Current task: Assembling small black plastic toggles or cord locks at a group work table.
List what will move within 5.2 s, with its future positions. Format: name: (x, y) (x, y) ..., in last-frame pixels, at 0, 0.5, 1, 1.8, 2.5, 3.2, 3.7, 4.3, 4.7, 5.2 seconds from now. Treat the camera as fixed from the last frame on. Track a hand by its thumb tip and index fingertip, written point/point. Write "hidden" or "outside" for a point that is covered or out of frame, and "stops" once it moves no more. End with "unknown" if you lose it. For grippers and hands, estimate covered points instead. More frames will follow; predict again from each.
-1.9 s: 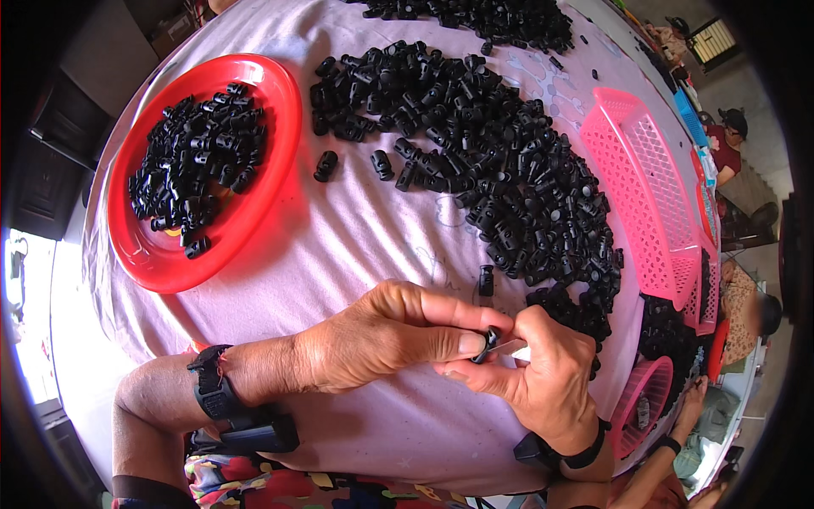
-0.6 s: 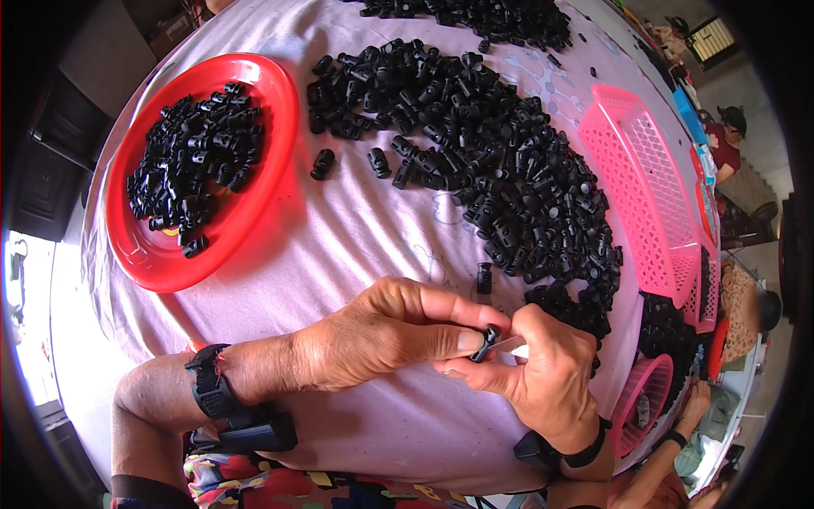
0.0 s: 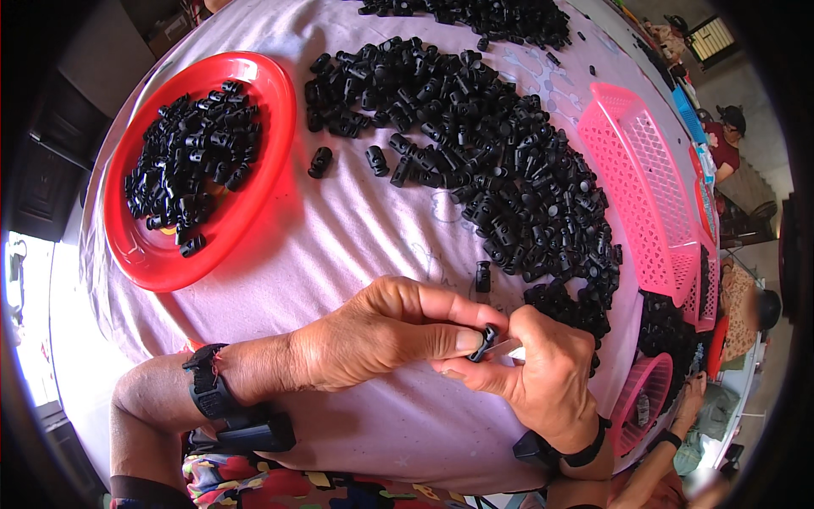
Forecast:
black plastic cord lock: (483, 344) (479, 343) (479, 358) (488, 333) (488, 335) (486, 335) (485, 344) (481, 341) (481, 345) (489, 317)
small white-handled knife: (514, 350) (538, 363) (552, 346) (547, 355) (549, 357) (551, 351) (554, 357) (523, 351) (519, 348) (529, 355)
left hand: (473, 341)/(498, 321) (473, 334)/(492, 318) (473, 356)/(496, 334) (469, 328)/(481, 326) (462, 337)/(483, 323) (463, 338)/(483, 323) (464, 346)/(489, 329) (461, 340)/(484, 328) (464, 344)/(484, 334) (473, 322)/(489, 306)
right hand: (447, 369)/(512, 349) (468, 364)/(491, 318) (490, 342)/(491, 321) (491, 344)/(493, 317) (499, 342)/(493, 319) (503, 337)/(492, 314) (504, 340)/(493, 312) (446, 378)/(504, 338) (446, 381)/(506, 337) (460, 383)/(522, 353)

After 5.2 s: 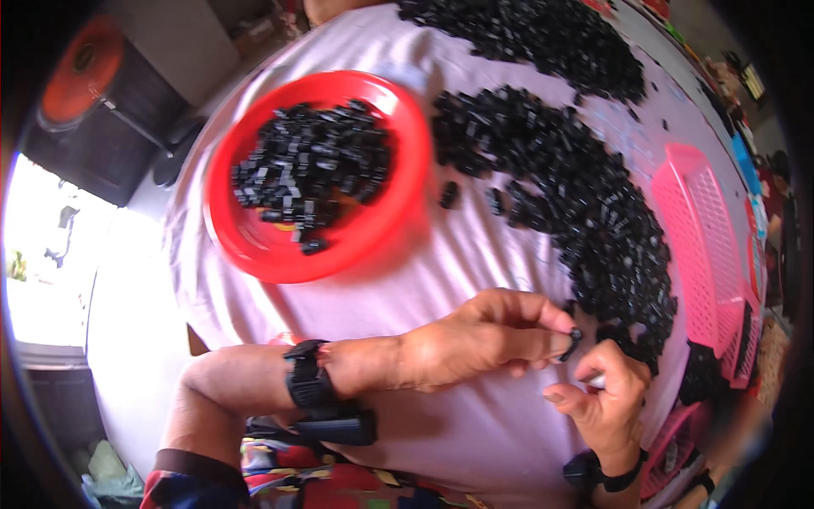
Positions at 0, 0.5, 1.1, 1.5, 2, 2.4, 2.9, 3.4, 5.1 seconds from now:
small white-handled knife: (594, 380) (646, 436) (668, 368) (645, 302) hidden hidden hidden hidden (336, 323)
bunch of black cord locks: hidden hidden (614, 283) (611, 266) (548, 370) (512, 404) (499, 467) stops
left hand: (559, 346)/(571, 335) (348, 147)/(361, 122) (531, 282)/(554, 216) (599, 286)/(606, 208) (536, 365)/(566, 313) (450, 388)/(506, 331) (380, 391)/(407, 322) (500, 506)/(522, 481) (348, 346)/(368, 324)
right hand: (537, 398)/(587, 380) (593, 403)/(629, 413) (653, 349)/(660, 339) (641, 289)/(659, 276) (567, 348)/(588, 315) (560, 389)/(593, 351) (568, 497)/(579, 486) (491, 504)/(510, 480) unknown

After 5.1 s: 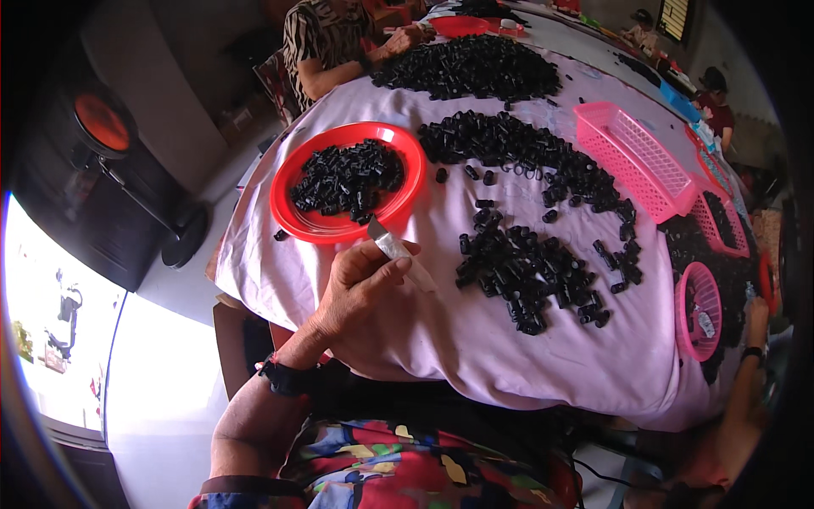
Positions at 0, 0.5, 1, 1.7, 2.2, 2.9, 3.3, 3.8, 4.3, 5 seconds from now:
small white-handled knife: (397, 252) (401, 248) (401, 250) (390, 253) (585, 302) (638, 279) (589, 322) (572, 343) (564, 372) (585, 352)
black plastic cord lock: hidden hidden hidden hidden hidden hidden (537, 291) (521, 324) (522, 338) (532, 340)
left hand: (409, 262)/(417, 251) (404, 254)/(411, 242) (405, 255)/(411, 246) (400, 266)/(408, 261) (571, 322)/(580, 268) (525, 331)/(533, 320) (523, 285)/(540, 279) (506, 316)/(539, 302) (511, 329)/(537, 315) (511, 328)/(536, 326)

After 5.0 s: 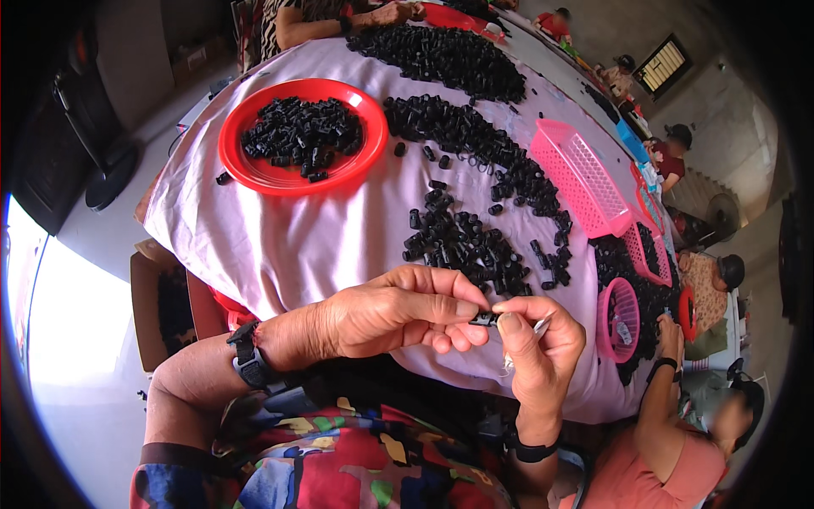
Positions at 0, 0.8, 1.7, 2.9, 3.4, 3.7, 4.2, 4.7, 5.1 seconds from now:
small white-handled knife: (534, 335) (511, 341) (504, 337) (499, 339) (497, 339) (497, 341) (504, 345) (501, 343) (497, 345)
left hand: (465, 304)/(486, 306) (466, 313)/(489, 312) (466, 317)/(481, 316) (468, 318)/(483, 315) (468, 319)/(483, 318) (464, 322)/(480, 318) (467, 325)/(483, 321) (465, 324)/(482, 319) (467, 317)/(483, 316)
right hand: (502, 317)/(502, 311) (453, 337)/(496, 339) (446, 344)/(499, 336) (446, 341)/(503, 343) (445, 344)/(501, 344) (446, 344)/(502, 347) (443, 355)/(506, 348) (442, 351)/(504, 346) (443, 350)/(499, 345)

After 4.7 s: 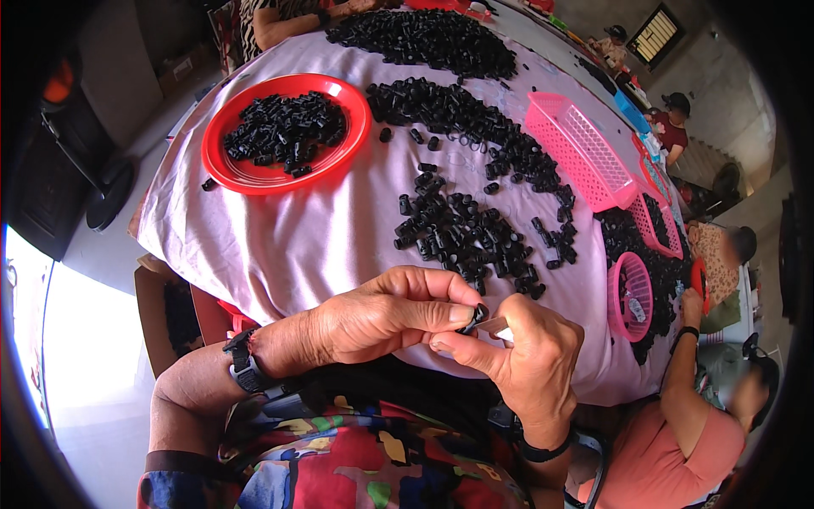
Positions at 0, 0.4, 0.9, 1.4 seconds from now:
small white-handled knife: (501, 331) (497, 333) (517, 344) (518, 350)
black plastic cord lock: (474, 318) (473, 314) (469, 308) (464, 304)
left hand: (459, 313)/(479, 306) (460, 306)/(479, 303) (454, 280)/(478, 290) (451, 293)/(479, 280)
right hand: (437, 343)/(505, 334) (439, 342)/(500, 332) (475, 322)/(490, 299) (471, 330)/(486, 290)

